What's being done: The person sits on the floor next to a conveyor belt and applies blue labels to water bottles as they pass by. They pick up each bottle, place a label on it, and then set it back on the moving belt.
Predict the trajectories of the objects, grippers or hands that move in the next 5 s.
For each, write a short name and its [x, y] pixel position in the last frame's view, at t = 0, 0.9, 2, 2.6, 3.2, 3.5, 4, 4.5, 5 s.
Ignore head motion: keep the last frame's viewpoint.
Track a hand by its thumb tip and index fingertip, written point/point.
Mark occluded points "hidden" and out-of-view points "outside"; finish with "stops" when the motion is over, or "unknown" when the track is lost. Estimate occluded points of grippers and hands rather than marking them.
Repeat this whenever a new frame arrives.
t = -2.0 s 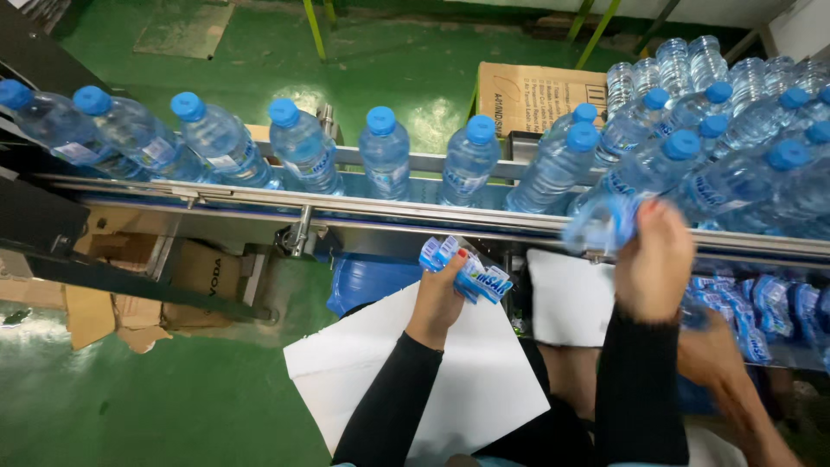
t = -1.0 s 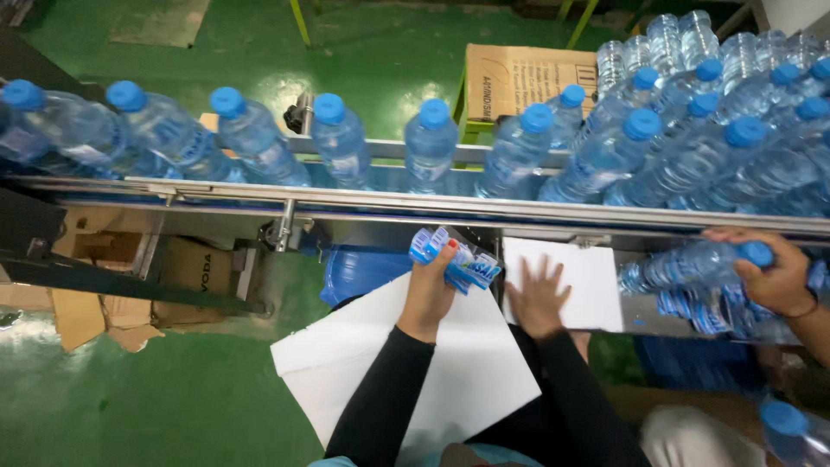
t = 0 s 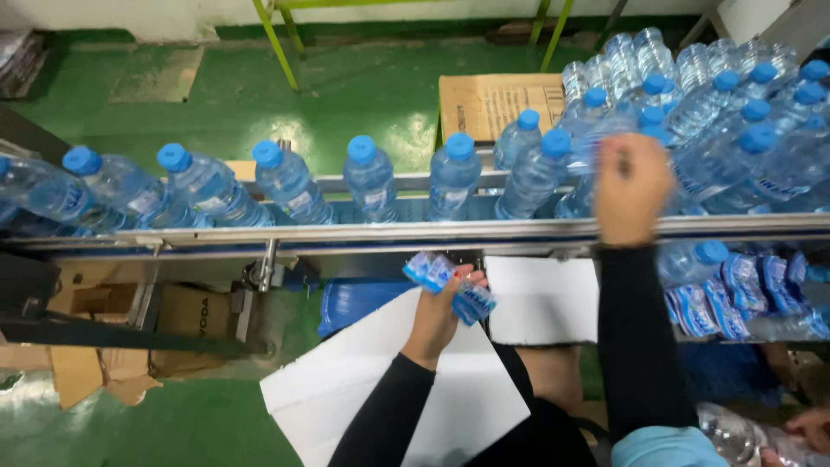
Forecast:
bunch of blue labels: [450, 285] [446, 289] [449, 289] [457, 292] [455, 293] [455, 293] [450, 287] [452, 289] [464, 299]
blue sleeve label: hidden [468, 303] [468, 302] [623, 159] hidden hidden hidden hidden hidden
blue sleeve label: hidden hidden hidden hidden hidden [513, 280] [538, 172] [475, 190] hidden
left hand: [460, 281]/[471, 274] [464, 277]/[460, 289] [469, 283]/[461, 285] [463, 284]/[470, 281] [468, 285]/[469, 282] [467, 287]/[469, 284] [454, 278]/[467, 269] [461, 280]/[468, 273] [485, 297]/[475, 288]
right hand: [608, 145]/[606, 158] [478, 311]/[481, 303] [474, 311]/[478, 303] [600, 167]/[639, 163] [494, 281]/[517, 260] [540, 287]/[534, 289] [513, 186]/[568, 153] [459, 203]/[517, 158] [497, 315]/[502, 307]

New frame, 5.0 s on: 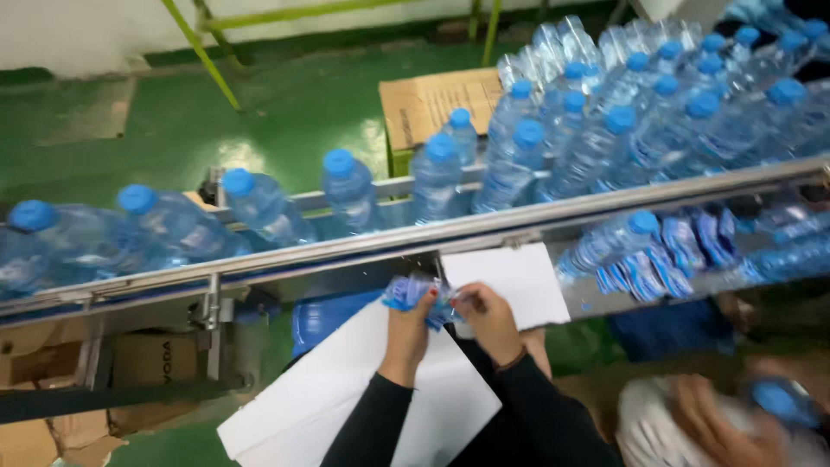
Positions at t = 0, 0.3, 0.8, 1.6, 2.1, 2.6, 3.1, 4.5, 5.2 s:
bunch of blue labels: [419, 300] [408, 293] [411, 293] [410, 295] [409, 298] [413, 295] [414, 301] [417, 295] [404, 292]
water bottle with blue cap: hidden hidden hidden [570, 150] [570, 150] [560, 154] [735, 289] [615, 290] [615, 290]
blue sleeve label: [442, 306] [578, 168] [520, 225] [428, 176] hidden hidden hidden hidden hidden
blue sleeve label: hidden hidden hidden hidden hidden hidden hidden [457, 139] [377, 124]
left hand: [438, 294]/[428, 286] [422, 292]/[425, 276] [423, 292]/[429, 277] [423, 286]/[426, 282] [421, 287]/[417, 279] [423, 289]/[421, 286] [422, 295]/[421, 293] [424, 288]/[432, 276] [410, 283]/[423, 271]
right hand: [454, 309]/[457, 300] [602, 193]/[605, 193] [559, 215]/[556, 220] [407, 183]/[451, 139] [370, 226]/[408, 163] [536, 161]/[596, 127] [694, 299]/[806, 300] [451, 162]/[472, 164] [409, 126]/[412, 135]

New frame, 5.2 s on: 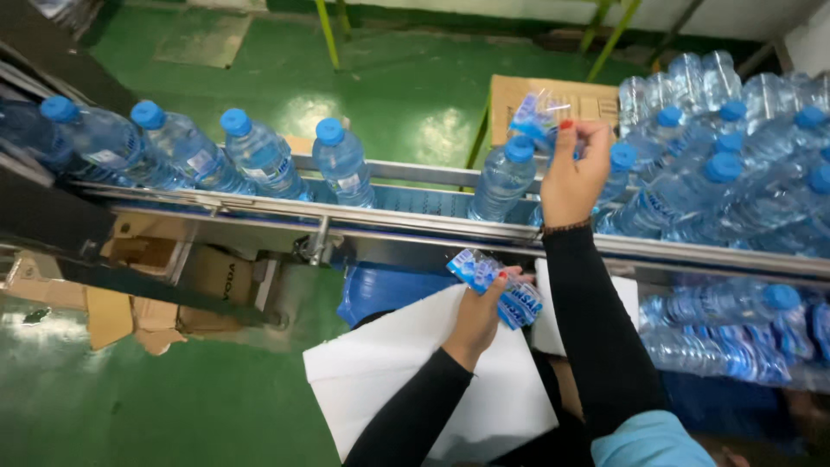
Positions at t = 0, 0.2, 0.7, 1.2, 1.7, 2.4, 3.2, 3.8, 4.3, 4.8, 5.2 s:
bunch of blue labels: [495, 287] [485, 287] [457, 290] [503, 298] [506, 297] [498, 299] [504, 298] [518, 310] [527, 318] [518, 316] [509, 307]
blue sleeve label: [539, 119] [498, 146] hidden hidden hidden hidden hidden hidden hidden hidden hidden
blue sleeve label: hidden hidden hidden [583, 289] [580, 185] hidden hidden hidden hidden hidden hidden
blue sleeve label: hidden hidden hidden hidden hidden [607, 268] [669, 207] hidden hidden hidden hidden
blue sleeve label: hidden hidden hidden hidden hidden hidden hidden hidden [535, 337] [544, 315] [630, 307]
left hand: [506, 280]/[519, 273] [496, 280]/[511, 271] [476, 279]/[465, 275] [523, 293]/[523, 293] [517, 291]/[522, 282] [507, 292]/[514, 286] [516, 296]/[524, 294] [537, 306]/[527, 301] [541, 314]/[531, 304] [520, 302]/[514, 305] [518, 337]/[530, 307]
right hand: [572, 129]/[570, 139] [492, 150]/[514, 142] [478, 274]/[487, 264] [620, 288]/[613, 301] [553, 198]/[625, 153] [636, 277]/[635, 276] [637, 217]/[749, 199] [553, 349]/[570, 315] [549, 340]/[555, 321] [576, 324]/[573, 328] [652, 320]/[643, 320]

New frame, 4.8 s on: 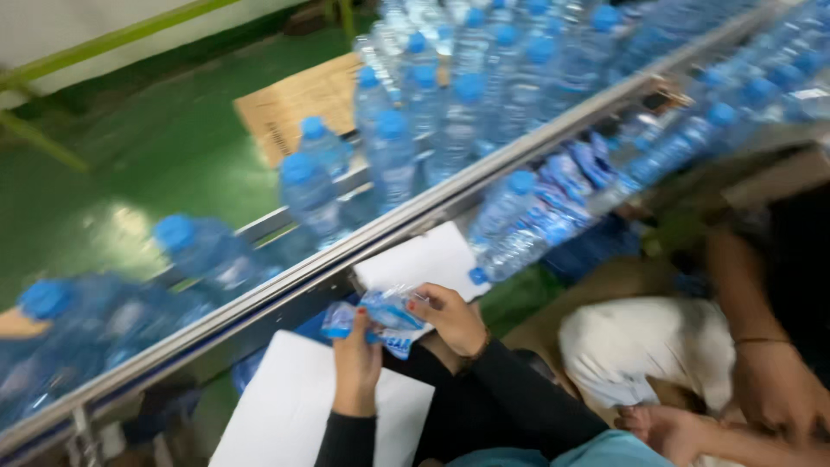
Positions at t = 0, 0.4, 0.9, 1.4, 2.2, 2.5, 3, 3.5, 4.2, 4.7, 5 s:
bunch of blue labels: [370, 328] [364, 321] [375, 328] [369, 325] [359, 311] [372, 319] [376, 328] [384, 331] [383, 333] [403, 343] [396, 337]
blue sleeve label: [393, 309] [445, 258] [388, 156] [332, 209] hidden hidden hidden hidden hidden hidden hidden
left hand: [363, 316]/[360, 321] [389, 340]/[380, 308] [378, 308]/[386, 307] [376, 303]/[375, 309] [352, 312]/[359, 294] [367, 317]/[370, 307] [371, 316]/[377, 304] [388, 322]/[388, 312] [395, 322]/[394, 307] [393, 329]/[400, 305] [421, 338]/[402, 305]
right hand: [408, 310]/[409, 313] [460, 263]/[454, 267] [375, 174]/[400, 137] [375, 306]/[387, 262] [309, 213]/[335, 147] [410, 280]/[404, 232] [515, 193]/[497, 205] [536, 202]/[544, 211] [602, 177]/[601, 178] [403, 326]/[390, 315] [402, 330]/[392, 281]

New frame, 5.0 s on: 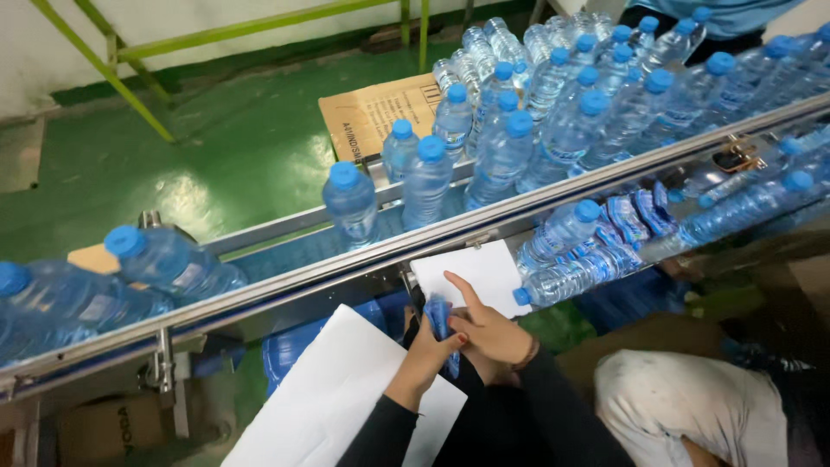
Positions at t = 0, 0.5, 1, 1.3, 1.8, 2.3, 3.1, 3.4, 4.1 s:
bunch of blue labels: [442, 332] [410, 320] [379, 320] [340, 316] [279, 337] [350, 319] [357, 318] [377, 317] [389, 320]
blue sleeve label: hidden [439, 316] [401, 298] [312, 175] hidden hidden hidden hidden hidden
blue sleeve label: hidden hidden hidden hidden hidden hidden hidden [405, 324] [531, 170]
left hand: [467, 338]/[449, 306] [423, 315]/[431, 303] [387, 304]/[394, 296] [337, 308]/[347, 293] [276, 319]/[277, 315] [352, 309]/[361, 298] [372, 304]/[368, 301] [389, 306]/[390, 300] [391, 312]/[400, 304]
right hand: [452, 325]/[447, 280] [444, 333]/[446, 317] [427, 296]/[423, 298] [324, 175]/[336, 194] [256, 287]/[287, 212] [451, 238]/[448, 251] [367, 317]/[385, 294] [402, 321]/[409, 313] [529, 180]/[527, 193]

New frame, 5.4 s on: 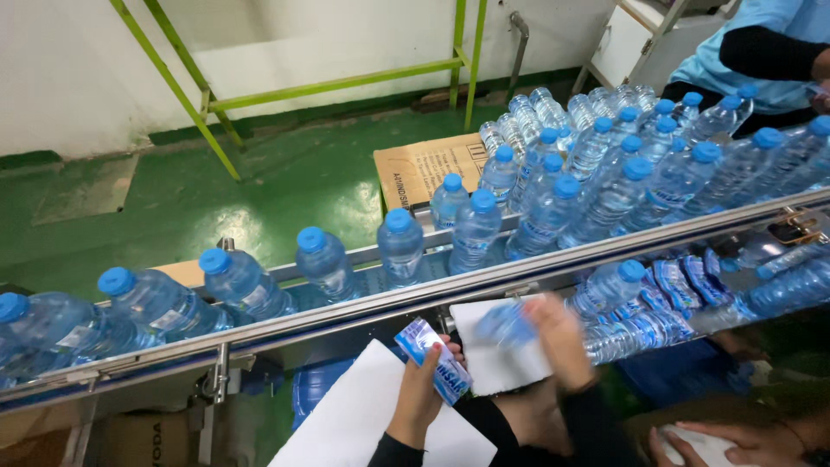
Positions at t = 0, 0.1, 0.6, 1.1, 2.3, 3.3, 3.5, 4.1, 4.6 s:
blue sleeve label: [506, 324] [572, 259] [558, 213] hidden hidden hidden hidden hidden hidden
blue sleeve label: hidden hidden hidden hidden hidden [465, 380] [466, 378] [449, 225] hidden
left hand: [440, 351]/[449, 345] [438, 351]/[449, 346] [447, 349]/[447, 338] [453, 353]/[452, 346] [454, 353]/[458, 344] [460, 361]/[455, 359] [463, 360]/[452, 351] [445, 357]/[449, 351] [455, 357]/[455, 348]
right hand: [532, 316]/[525, 317] [597, 268]/[593, 271] [540, 215]/[601, 180] [511, 288]/[548, 254] [543, 216]/[584, 186] [478, 390]/[475, 370] [475, 386]/[474, 377] [449, 235]/[468, 223] [448, 309]/[470, 293]

